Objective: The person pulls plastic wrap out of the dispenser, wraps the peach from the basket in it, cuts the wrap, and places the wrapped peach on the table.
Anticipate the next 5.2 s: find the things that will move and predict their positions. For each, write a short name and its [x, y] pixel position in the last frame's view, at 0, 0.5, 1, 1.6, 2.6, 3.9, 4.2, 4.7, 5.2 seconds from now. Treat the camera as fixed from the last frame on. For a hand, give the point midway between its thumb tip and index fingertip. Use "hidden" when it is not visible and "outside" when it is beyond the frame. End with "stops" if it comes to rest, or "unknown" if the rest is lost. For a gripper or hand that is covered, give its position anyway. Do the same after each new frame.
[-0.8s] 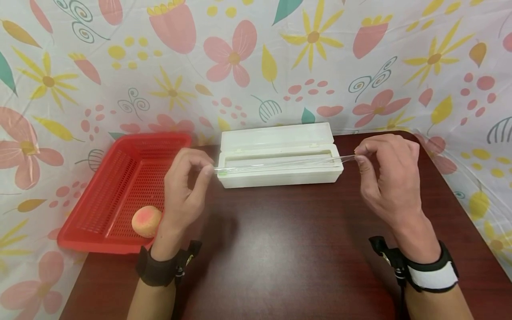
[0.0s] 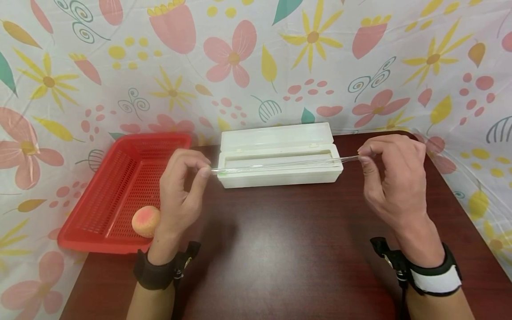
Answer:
clear plastic wrap: [283, 164] [283, 166] [284, 167] [285, 168] [286, 172] [289, 179] [289, 180] [289, 182] [290, 186]
left hand: [216, 167] [213, 169] [211, 171] [208, 173] [203, 176] [197, 186] [197, 189] [193, 193] [191, 201]
right hand: [370, 152] [373, 152] [375, 153] [381, 153] [388, 158] [401, 163] [404, 167] [409, 170] [415, 173]

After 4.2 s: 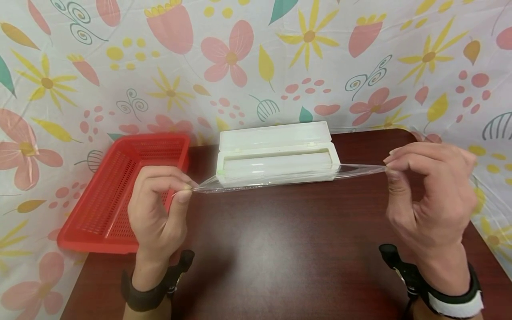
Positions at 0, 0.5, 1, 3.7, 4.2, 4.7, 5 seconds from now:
clear plastic wrap: [286, 178] [286, 180] [286, 183] [285, 213] [285, 220] [283, 232] [281, 239]
left hand: [194, 187] [191, 192] [189, 199] [185, 237] [188, 253] [204, 283] [214, 295]
right hand: [399, 164] [404, 167] [409, 170] unknown

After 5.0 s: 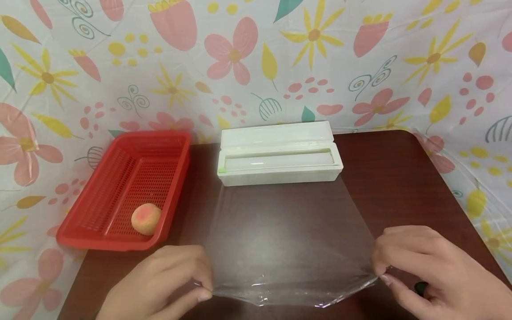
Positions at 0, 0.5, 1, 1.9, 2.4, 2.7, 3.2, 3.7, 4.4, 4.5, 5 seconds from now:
left hand: [218, 295] [226, 303] [234, 306] [235, 291] [236, 288] [236, 287] [239, 292] [239, 293] [241, 295] [241, 295] [241, 299]
right hand: [389, 276] [378, 282] [370, 282] [358, 276] [354, 274] [353, 277] [352, 282] [350, 283] [351, 284] [350, 284] [347, 292]

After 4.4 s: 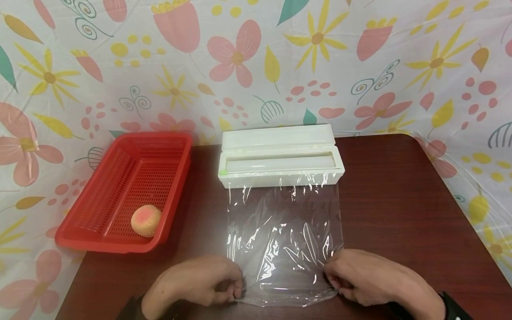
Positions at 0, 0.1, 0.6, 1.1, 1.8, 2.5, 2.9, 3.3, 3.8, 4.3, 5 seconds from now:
left hand: [241, 299] [241, 299] [241, 303] [242, 299] [248, 292] [251, 259] [247, 239] [234, 227] [199, 205] [175, 201] [165, 208]
right hand: [352, 289] [352, 289] [349, 298] [353, 295] [343, 293] [320, 260] [320, 244] [325, 233] [327, 231] [328, 233] [328, 235]

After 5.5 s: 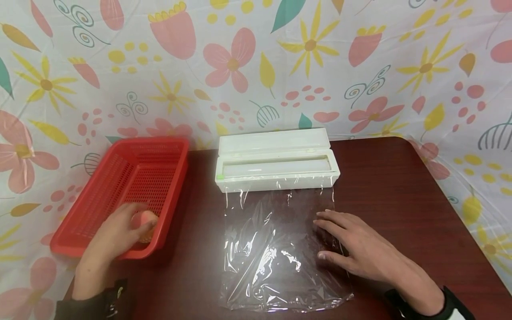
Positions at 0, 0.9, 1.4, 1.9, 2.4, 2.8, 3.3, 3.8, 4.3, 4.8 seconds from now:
yellow-pink peach: [145, 224] [145, 222] [146, 222] [146, 217] [144, 213] [144, 207] [150, 203] [167, 204] [181, 207] [196, 212]
left hand: [160, 216] [164, 222] [166, 223] [163, 217] [159, 212] [159, 207] [164, 203] [182, 204] [195, 205] [211, 211]

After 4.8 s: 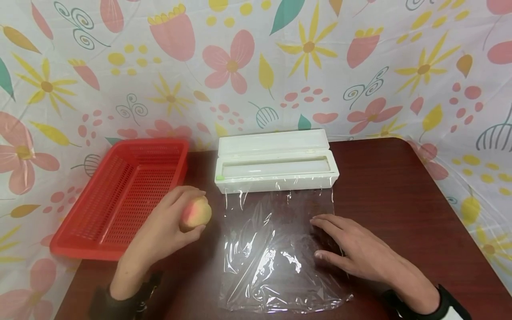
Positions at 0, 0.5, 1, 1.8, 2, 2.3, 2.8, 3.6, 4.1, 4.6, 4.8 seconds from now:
yellow-pink peach: [195, 212] [212, 217] [228, 223] [249, 233] [252, 234] [255, 236] [260, 237] [267, 237] [270, 237] stops
left hand: [211, 212] [228, 218] [245, 225] [264, 233] [268, 235] [271, 236] [276, 239] [280, 239] [282, 240] stops
right hand: [322, 237] [320, 234] [316, 233] [310, 234] [305, 234] [301, 234] [294, 235] [286, 236] stops

